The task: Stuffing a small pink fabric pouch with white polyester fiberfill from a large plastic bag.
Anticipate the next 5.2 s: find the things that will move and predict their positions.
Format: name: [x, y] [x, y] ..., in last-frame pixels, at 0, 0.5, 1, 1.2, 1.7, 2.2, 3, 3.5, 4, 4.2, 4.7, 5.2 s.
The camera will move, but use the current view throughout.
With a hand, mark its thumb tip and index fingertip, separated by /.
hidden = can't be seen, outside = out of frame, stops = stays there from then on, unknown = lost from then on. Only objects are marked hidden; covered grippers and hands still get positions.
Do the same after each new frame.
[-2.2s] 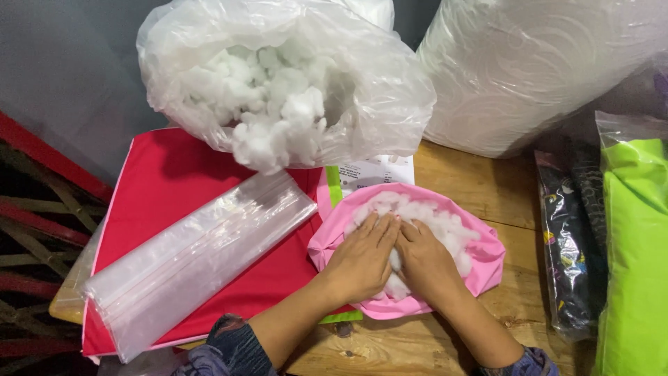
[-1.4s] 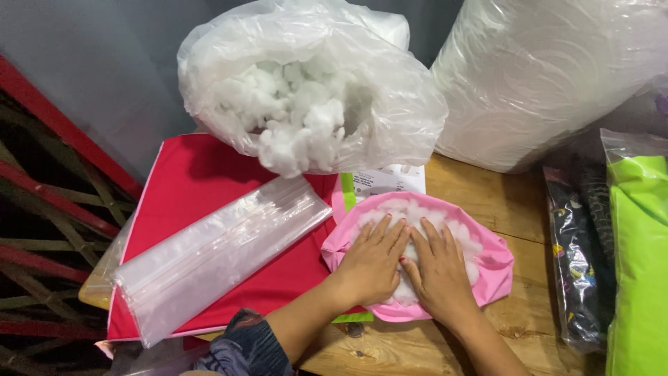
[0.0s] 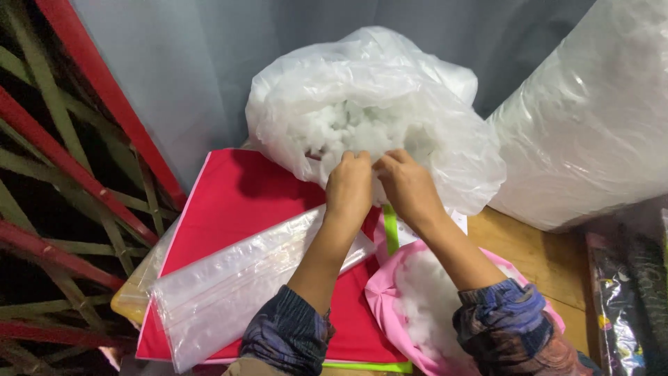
large clump of white fiberfill: [372, 144] [424, 195] [472, 224] [445, 211] [405, 154] [451, 179] [500, 261] [499, 270] [492, 256] [494, 254] [455, 222] [471, 244]
small tuft of white fiberfill: hidden hidden hidden hidden [352, 213] [372, 222] [460, 264] stops
left hand: [358, 179]/[361, 170] [383, 179]/[379, 159] [452, 252]/[476, 177] [442, 225]/[457, 154] [342, 154]/[347, 144] [372, 163]/[383, 133] [506, 292]/[518, 219] [493, 281]/[502, 276] [507, 262]/[509, 262] [479, 259]/[490, 257] [448, 230]/[452, 234] [462, 253]/[466, 248]
right hand: [383, 173]/[378, 168] [462, 201]/[465, 183] [496, 213]/[501, 198] [468, 191]/[471, 171] [456, 146]/[462, 126] [490, 175]/[500, 160] [506, 284]/[505, 248] [508, 299]/[511, 267] [530, 281]/[530, 263] [563, 280]/[566, 264] outside [509, 301]/[502, 289]

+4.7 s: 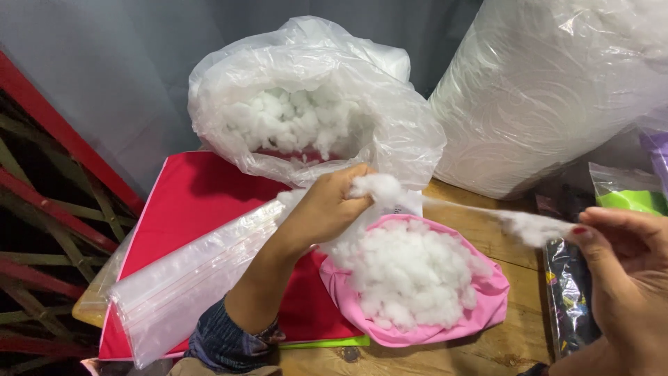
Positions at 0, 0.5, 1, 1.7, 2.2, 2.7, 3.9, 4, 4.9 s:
large clump of white fiberfill: [382, 192] [393, 209] [408, 234] [384, 224] [395, 226] [420, 245] [416, 238] [416, 239] [401, 265]
left hand: [368, 198]/[372, 202] [382, 219]/[386, 213] [396, 243]/[391, 234] [387, 238]/[396, 217] [394, 252]/[410, 204] [412, 263]/[423, 232] [421, 257]/[423, 225] [433, 262]/[437, 228] [396, 268]/[392, 259]
right hand: [576, 227]/[599, 215] [441, 262]/[434, 251] [436, 266]/[431, 250] [486, 247]/[480, 236] [445, 272]/[437, 246] [447, 253]/[444, 240] [470, 239]/[468, 241] [453, 245]/[453, 247] [418, 287]/[407, 254]

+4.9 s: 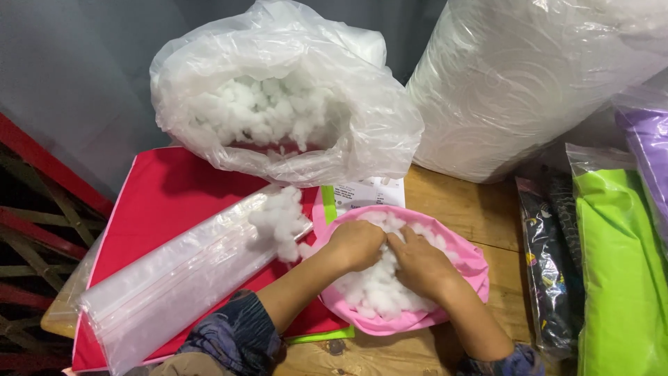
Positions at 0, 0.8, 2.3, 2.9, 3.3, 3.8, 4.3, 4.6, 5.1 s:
large clump of white fiberfill: [384, 254] [394, 244] [366, 206] [373, 200] [405, 215] [375, 189] [358, 179] [361, 182] [372, 187]
left hand: [379, 257]/[375, 248] [395, 284]/[416, 194] [349, 215]/[364, 206] [364, 208]/[364, 197] [400, 227]/[390, 216] [361, 206]/[361, 195] [357, 192]/[354, 185] [363, 197]/[356, 187] [364, 204]/[367, 185]
right hand: [402, 275]/[390, 242] [387, 247]/[385, 226] [523, 211]/[537, 207] [393, 278]/[383, 256] [409, 238]/[425, 191] [453, 222]/[465, 184] [429, 251]/[413, 222] [404, 277]/[382, 256] [371, 262]/[366, 241]

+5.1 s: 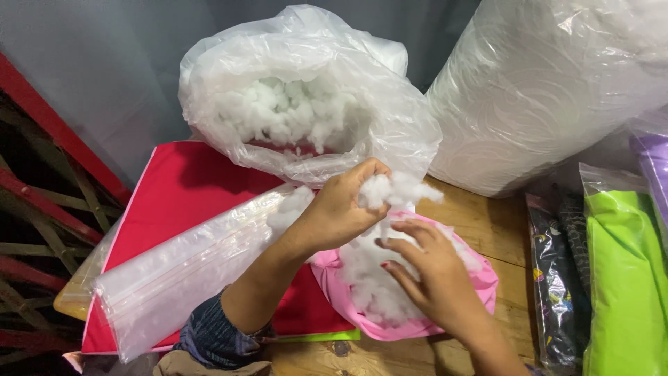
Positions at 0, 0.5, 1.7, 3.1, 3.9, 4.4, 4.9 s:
large clump of white fiberfill: [392, 191] [395, 195] [399, 215] [382, 194] [401, 227] [418, 250] [437, 227]
left hand: [384, 207]/[388, 189] [388, 208]/[390, 195] [387, 234]/[419, 205] [397, 214]/[406, 188] [397, 246]/[426, 185] [416, 278]/[449, 206] [424, 232]/[429, 217]
right hand: [385, 266]/[382, 245] [414, 268]/[408, 248] [480, 239]/[482, 228] [439, 261]/[427, 241] [430, 284]/[423, 243] [441, 260]/[439, 254] [471, 239]/[466, 219]

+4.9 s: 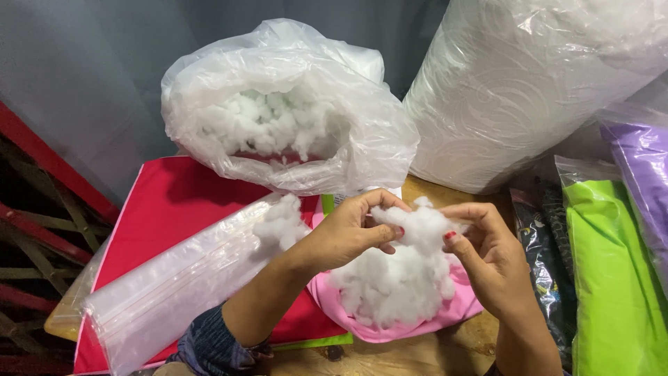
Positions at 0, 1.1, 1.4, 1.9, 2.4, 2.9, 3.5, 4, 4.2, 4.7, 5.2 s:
large clump of white fiberfill: [415, 226] [392, 217] [403, 251] [397, 259] [398, 258] [386, 273] [423, 243] [427, 244] [424, 239] [422, 235] [426, 232]
left hand: [403, 232]/[407, 217] [392, 212]/[388, 213] [383, 246]/[398, 240] [383, 263]/[372, 271] [375, 279]/[369, 272] [379, 269]/[369, 267] [408, 256]/[412, 228] [413, 253]/[416, 249] [409, 240]/[408, 236] [410, 247]/[403, 241] [392, 225]/[396, 198]
right hand: [448, 235]/[444, 216] [471, 231]/[471, 215] [407, 271]/[404, 253] [410, 270]/[402, 257] [408, 262]/[405, 252] [391, 279]/[385, 273] [443, 251]/[422, 231] [437, 263]/[436, 231] [455, 244]/[459, 219] [428, 249]/[436, 227] [479, 237]/[492, 215]

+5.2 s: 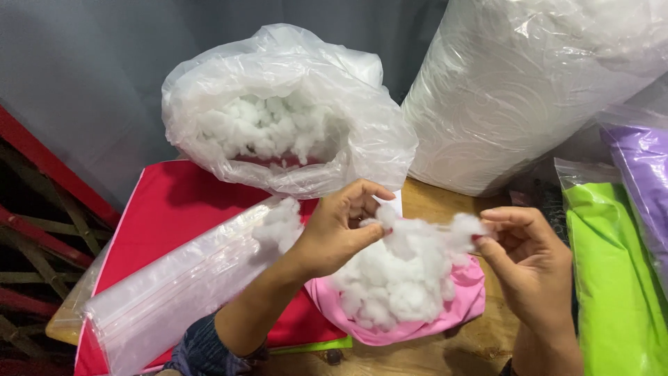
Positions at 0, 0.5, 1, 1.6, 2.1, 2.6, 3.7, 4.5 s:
large clump of white fiberfill: [423, 235] [392, 267] [392, 267] [392, 267] [392, 267] [392, 267] hidden hidden
small tuft of white fiberfill: [279, 225] [279, 225] [279, 225] [279, 225] [279, 225] [277, 229] [380, 251] [360, 255]
left hand: [387, 228]/[392, 201] [370, 247]/[385, 235] [386, 308]/[391, 263] [393, 295]/[395, 253] [382, 282]/[380, 241] [270, 249]/[275, 196] [345, 259]/[339, 249] [350, 260]/[353, 246]
right hand: [475, 240]/[487, 218] [460, 250]/[454, 240] [403, 302]/[394, 258] [412, 294]/[408, 247] [389, 271]/[385, 241] [286, 263]/[282, 223] [431, 247]/[426, 213] [378, 266]/[368, 219]

